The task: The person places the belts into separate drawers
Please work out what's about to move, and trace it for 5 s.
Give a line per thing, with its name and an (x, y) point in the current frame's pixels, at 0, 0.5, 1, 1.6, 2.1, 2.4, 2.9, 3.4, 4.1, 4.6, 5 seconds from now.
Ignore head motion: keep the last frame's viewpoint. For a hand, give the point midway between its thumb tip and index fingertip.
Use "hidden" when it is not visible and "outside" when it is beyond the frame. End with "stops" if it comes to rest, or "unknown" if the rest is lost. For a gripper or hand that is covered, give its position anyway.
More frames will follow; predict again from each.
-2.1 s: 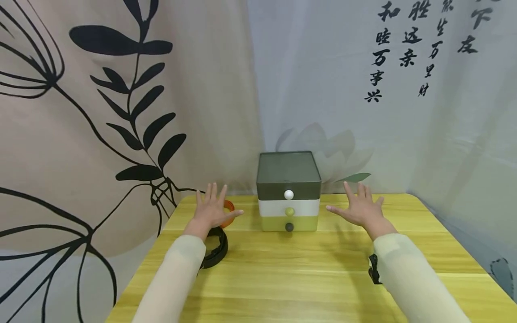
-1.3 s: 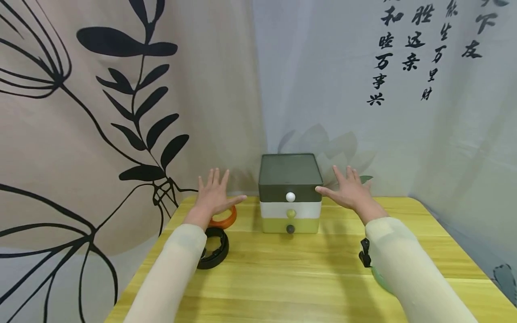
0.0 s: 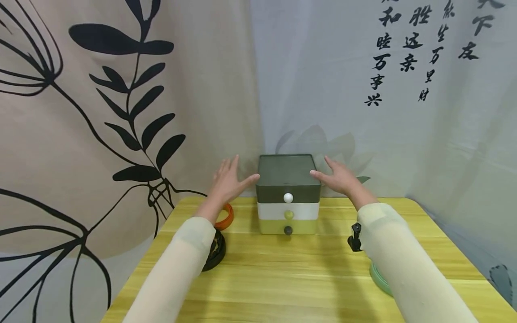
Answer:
left hand: (243, 164) (255, 160) (262, 164) (268, 176) (275, 186) (279, 191) (281, 196) stops

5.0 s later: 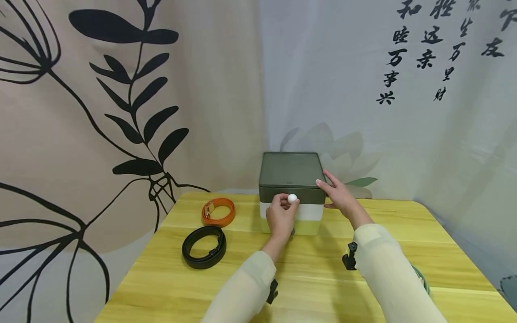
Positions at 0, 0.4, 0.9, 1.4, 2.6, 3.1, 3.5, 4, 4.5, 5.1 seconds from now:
dark green drawer with white knob: (292, 196) (292, 199) (293, 203) (294, 208) (294, 220) (294, 225) stops
left hand: (289, 199) (290, 202) (290, 206) (291, 212) (291, 225) (292, 230) (291, 230) (285, 225) (273, 217) (244, 207)

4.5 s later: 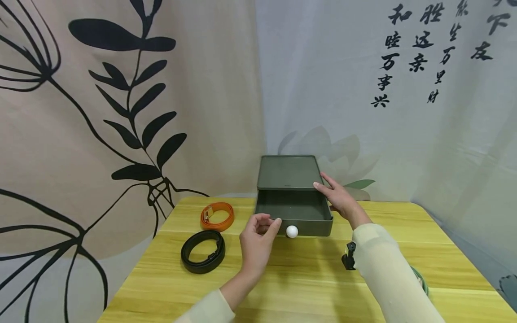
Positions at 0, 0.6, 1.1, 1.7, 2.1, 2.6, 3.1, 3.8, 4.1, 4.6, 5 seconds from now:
left hand: (271, 220) (242, 209) (219, 206) (199, 212) (187, 220) (183, 234) (183, 246) (186, 256) (187, 258) (189, 264) (189, 265)

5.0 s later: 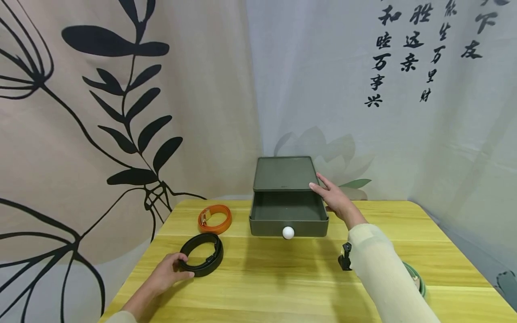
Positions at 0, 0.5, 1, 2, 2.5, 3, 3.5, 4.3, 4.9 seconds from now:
coiled black belt: (201, 254) (202, 255) (199, 256) (197, 241) (198, 227) (203, 213) (213, 199) (242, 190) (265, 194)
left hand: (186, 268) (186, 269) (183, 270) (181, 255) (181, 240) (185, 226) (194, 212) (222, 201) (243, 202)

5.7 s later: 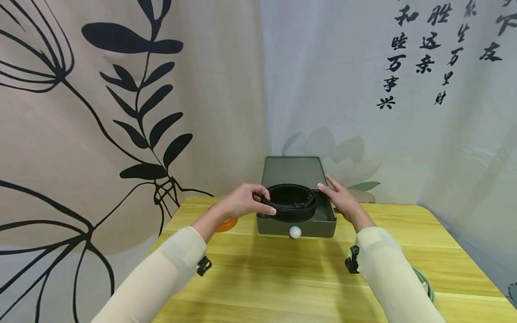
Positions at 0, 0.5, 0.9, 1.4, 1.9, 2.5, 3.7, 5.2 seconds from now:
left hand: (266, 208) (270, 209) (273, 208) (275, 209) (276, 208) (280, 209) (276, 190) (274, 221)

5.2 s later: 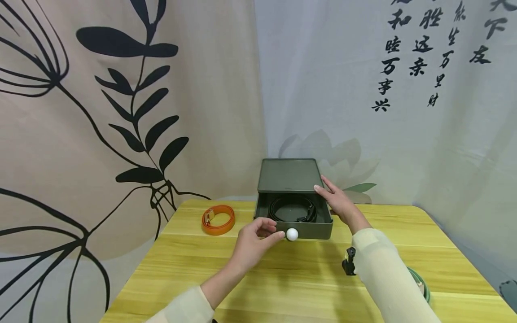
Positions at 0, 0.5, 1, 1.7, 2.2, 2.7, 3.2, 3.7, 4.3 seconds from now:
dark green drawer with white knob: (292, 230) (294, 229) (294, 230) (295, 227) (294, 222) (293, 215) (294, 209) (294, 208) (293, 202)
left hand: (275, 229) (284, 233) (289, 233) (290, 230) (290, 226) (289, 219) (290, 213) (289, 211) (289, 205)

